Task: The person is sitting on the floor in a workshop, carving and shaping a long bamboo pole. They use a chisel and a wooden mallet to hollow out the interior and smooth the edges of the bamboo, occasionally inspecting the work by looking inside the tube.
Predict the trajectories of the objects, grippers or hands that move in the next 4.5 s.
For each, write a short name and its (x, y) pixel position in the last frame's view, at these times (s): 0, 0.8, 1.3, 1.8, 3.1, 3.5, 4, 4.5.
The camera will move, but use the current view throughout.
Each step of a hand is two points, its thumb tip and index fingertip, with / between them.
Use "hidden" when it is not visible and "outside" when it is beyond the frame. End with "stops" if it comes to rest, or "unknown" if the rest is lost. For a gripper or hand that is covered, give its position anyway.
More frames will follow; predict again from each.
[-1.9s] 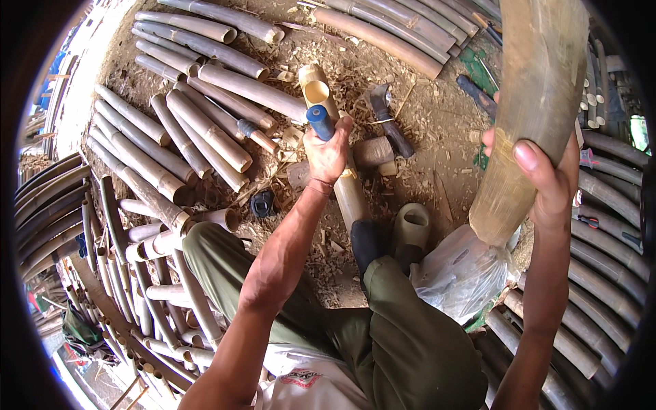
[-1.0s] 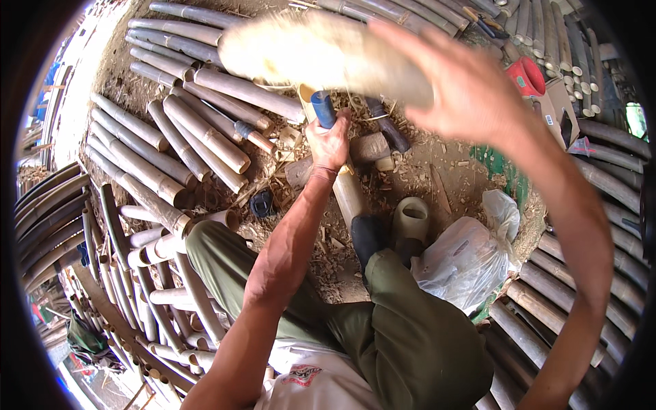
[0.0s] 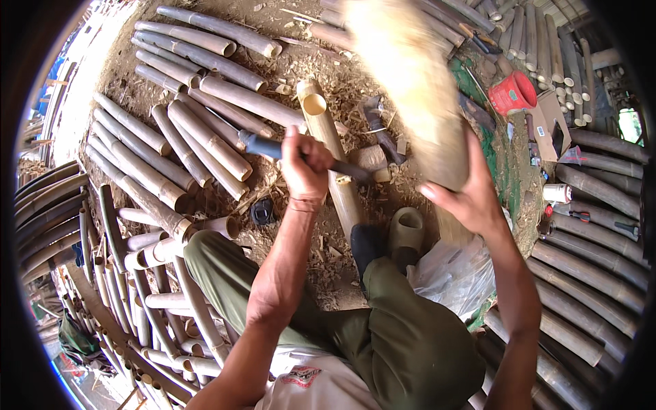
blue-handled chisel: (305, 157) (378, 215) (384, 203) (386, 220) (377, 196) (363, 186) (316, 155) (316, 163)
frayed bamboo mallet: (422, 102) (524, 228) (540, 272) (521, 223) (471, 191) (477, 194) (501, 161) (450, 92)
left hand: (300, 131)/(308, 153) (393, 223)/(389, 216) (397, 211)/(396, 201) (403, 227)/(394, 223) (390, 202)/(384, 194) (375, 177)/(369, 178) (335, 144)/(330, 158) (335, 152)/(335, 163)
right hand: (423, 186)/(453, 116) (471, 271)/(480, 254) (443, 302)/(469, 254) (477, 278)/(486, 238) (440, 276)/(464, 231) (446, 268)/(474, 226) (465, 244)/(479, 195) (413, 168)/(445, 80)

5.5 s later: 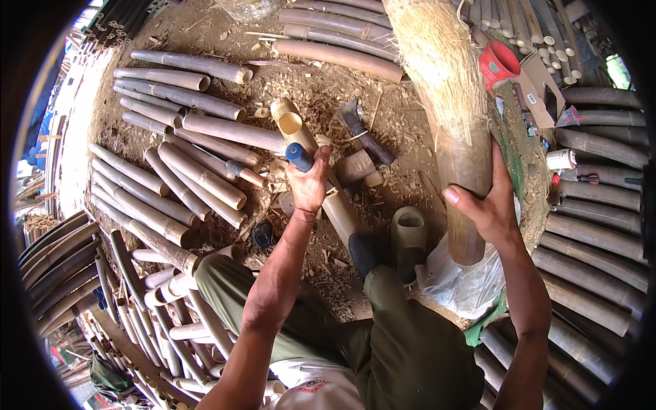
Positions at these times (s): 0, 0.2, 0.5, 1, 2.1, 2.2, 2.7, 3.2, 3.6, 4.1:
blue-handled chisel: (306, 166) (310, 168) (337, 176) (263, 168) (313, 285) stops
frayed bamboo mallet: (453, 118) (458, 123) (407, 111) (441, 137) (435, 158) stops
long notched bamboo pole: (330, 197) (330, 197) (330, 197) (330, 197) (352, 207) (346, 193) (332, 172) (326, 165) (324, 164) (310, 156)
left hand: (324, 149)/(321, 163) (328, 151)/(327, 168) (347, 168)/(342, 170) (295, 167)/(293, 173) (298, 207)/(294, 190) (301, 209)/(294, 189) (302, 211)/(293, 188) (296, 212)/(290, 189) (294, 211)/(290, 190) (323, 183)/(308, 200)
right hand: (448, 190)/(475, 124) (453, 193)/(479, 129) (418, 200)/(429, 121) (433, 164)/(459, 137) (397, 309)/(405, 305) (395, 313)/(405, 309) (393, 314)/(404, 310) (395, 308)/(405, 304) (398, 306)/(408, 303) (423, 236)/(428, 225)

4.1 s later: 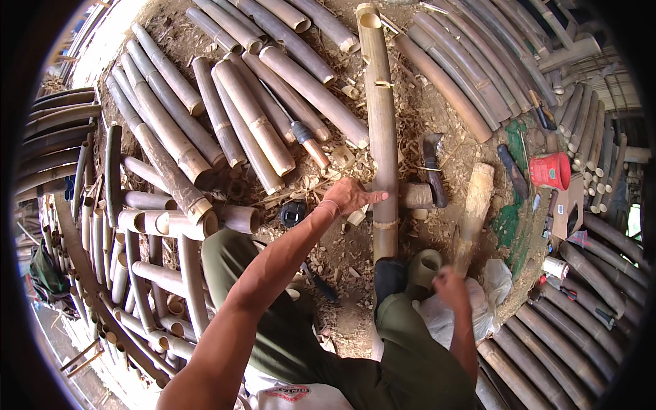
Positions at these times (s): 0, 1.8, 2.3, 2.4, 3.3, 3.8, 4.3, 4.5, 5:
blue-handled chisel: (320, 282) (320, 269) (339, 264) (352, 234) (364, 152) (406, 154) (411, 159) (409, 150) (410, 152)
frayed bamboo mallet: (473, 220) (473, 220) (476, 224) (476, 229) (432, 269) (478, 255) (546, 155) (469, 86) (519, 132)
left hand: (391, 197)/(359, 200) (325, 277)/(333, 273) (340, 261)/(342, 247) (355, 233)/(357, 214) (386, 142)/(378, 156) (420, 147)/(414, 160) (424, 153)/(421, 158) (418, 146)/(415, 150) (420, 145)/(414, 157)
right hand: (436, 282)/(443, 274) (451, 185)/(462, 168) (461, 239)/(481, 230) (462, 246)/(475, 234) (425, 312)/(443, 278) (457, 308)/(468, 278) (507, 233)/(545, 179) (515, 166)/(530, 83) (514, 188)/(528, 116)

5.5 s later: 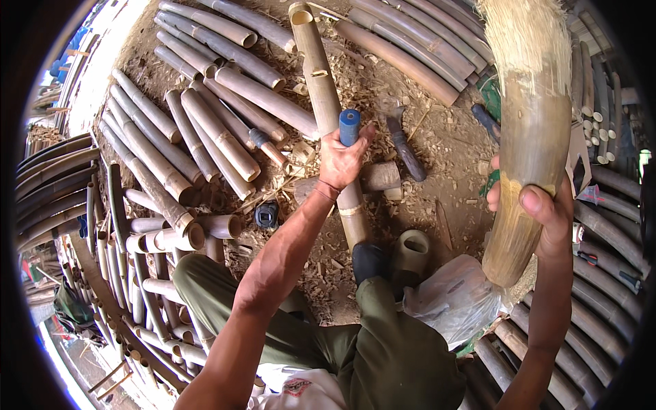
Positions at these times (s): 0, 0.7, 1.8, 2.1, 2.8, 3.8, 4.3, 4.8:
blue-handled chisel: (348, 139) (365, 124) (379, 229) (380, 229) (391, 218) (384, 215) (378, 212) (361, 181)
frayed bamboo mallet: (531, 133) (460, 66) (433, 265) (437, 265) (490, 372) (508, 380) (429, 247) (475, 241)
left hand: (371, 128)/(366, 143) (377, 125)/(375, 126) (387, 246)/(386, 237) (388, 244)/(389, 235) (397, 231)/(400, 221) (395, 226)/(392, 215) (391, 227)/(397, 211) (376, 176)/(371, 177)
right hand: (528, 188)/(510, 143) (464, 102)/(476, 34) (410, 307)/(426, 292) (414, 306)/(431, 292) (419, 330)/(437, 304) (430, 339)/(464, 302) (403, 318)/(424, 284) (421, 314)/(438, 281)

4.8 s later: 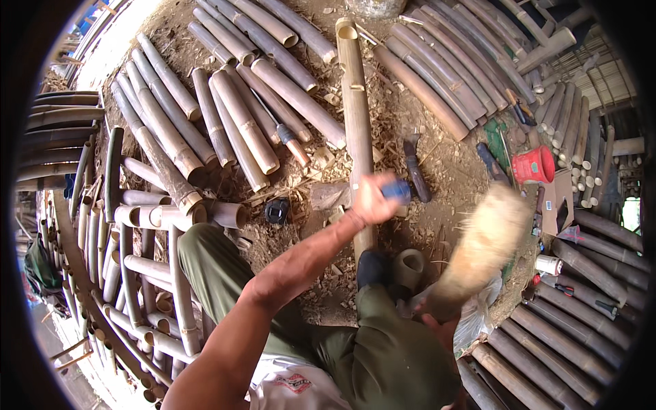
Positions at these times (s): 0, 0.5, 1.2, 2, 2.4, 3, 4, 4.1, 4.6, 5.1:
blue-handled chisel: (385, 191) (351, 152) (353, 151) (354, 152) (386, 171) (370, 154) (366, 152) (335, 146) (367, 158) (371, 165)
frayed bamboo mallet: (477, 254) (535, 231) (524, 185) (418, 51) (469, 117) (532, 186) (495, 148) (528, 170) (518, 204) (531, 209)
left hand: (400, 188)/(394, 189) (371, 145)/(366, 156) (374, 144)/(369, 157) (367, 146)/(365, 156) (398, 166)/(392, 173) (391, 145)/(383, 159) (375, 137)/(370, 155) (346, 121)/(340, 146) (390, 152)/(381, 165) (393, 160)/(385, 172)
right hand: (421, 320)/(436, 292) (485, 289)/(491, 254) (486, 259)/(492, 220) (439, 141)/(421, 75) (461, 185)/(495, 123) (510, 227)/(533, 195) (475, 221)/(508, 176) (489, 229)/(519, 195) (485, 259)/(510, 228) (493, 262)/(517, 232)

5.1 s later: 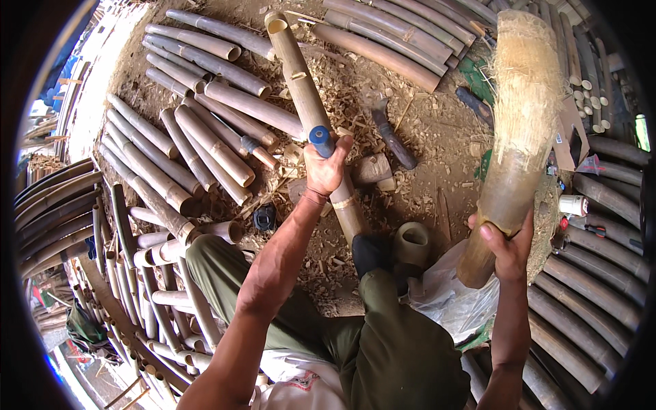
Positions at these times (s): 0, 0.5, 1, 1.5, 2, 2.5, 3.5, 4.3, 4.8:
blue-handled chisel: (325, 151) (366, 174) (367, 180) (380, 216) (372, 200) (373, 192) (399, 229) (298, 157) (302, 158)
frayed bamboo mallet: (520, 149) (548, 240) (418, 182) (510, 192) (506, 191) (534, 244) (509, 167) (475, 103) (248, 161)
left hand: (346, 138)/(343, 153) (386, 171)/(382, 168) (389, 176)/(380, 171) (406, 227)/(393, 221) (397, 196)/(380, 200) (394, 189)/(384, 189) (405, 213)/(396, 210) (315, 139)/(315, 154) (324, 173)/(328, 163)
right hand: (485, 226)/(511, 180) (473, 272)/(493, 214) (416, 263)/(447, 212) (463, 261)/(477, 228) (470, 261)/(467, 231) (468, 299)/(475, 238) (467, 259)/(476, 214) (449, 206)/(477, 128) (343, 187)/(281, 112)

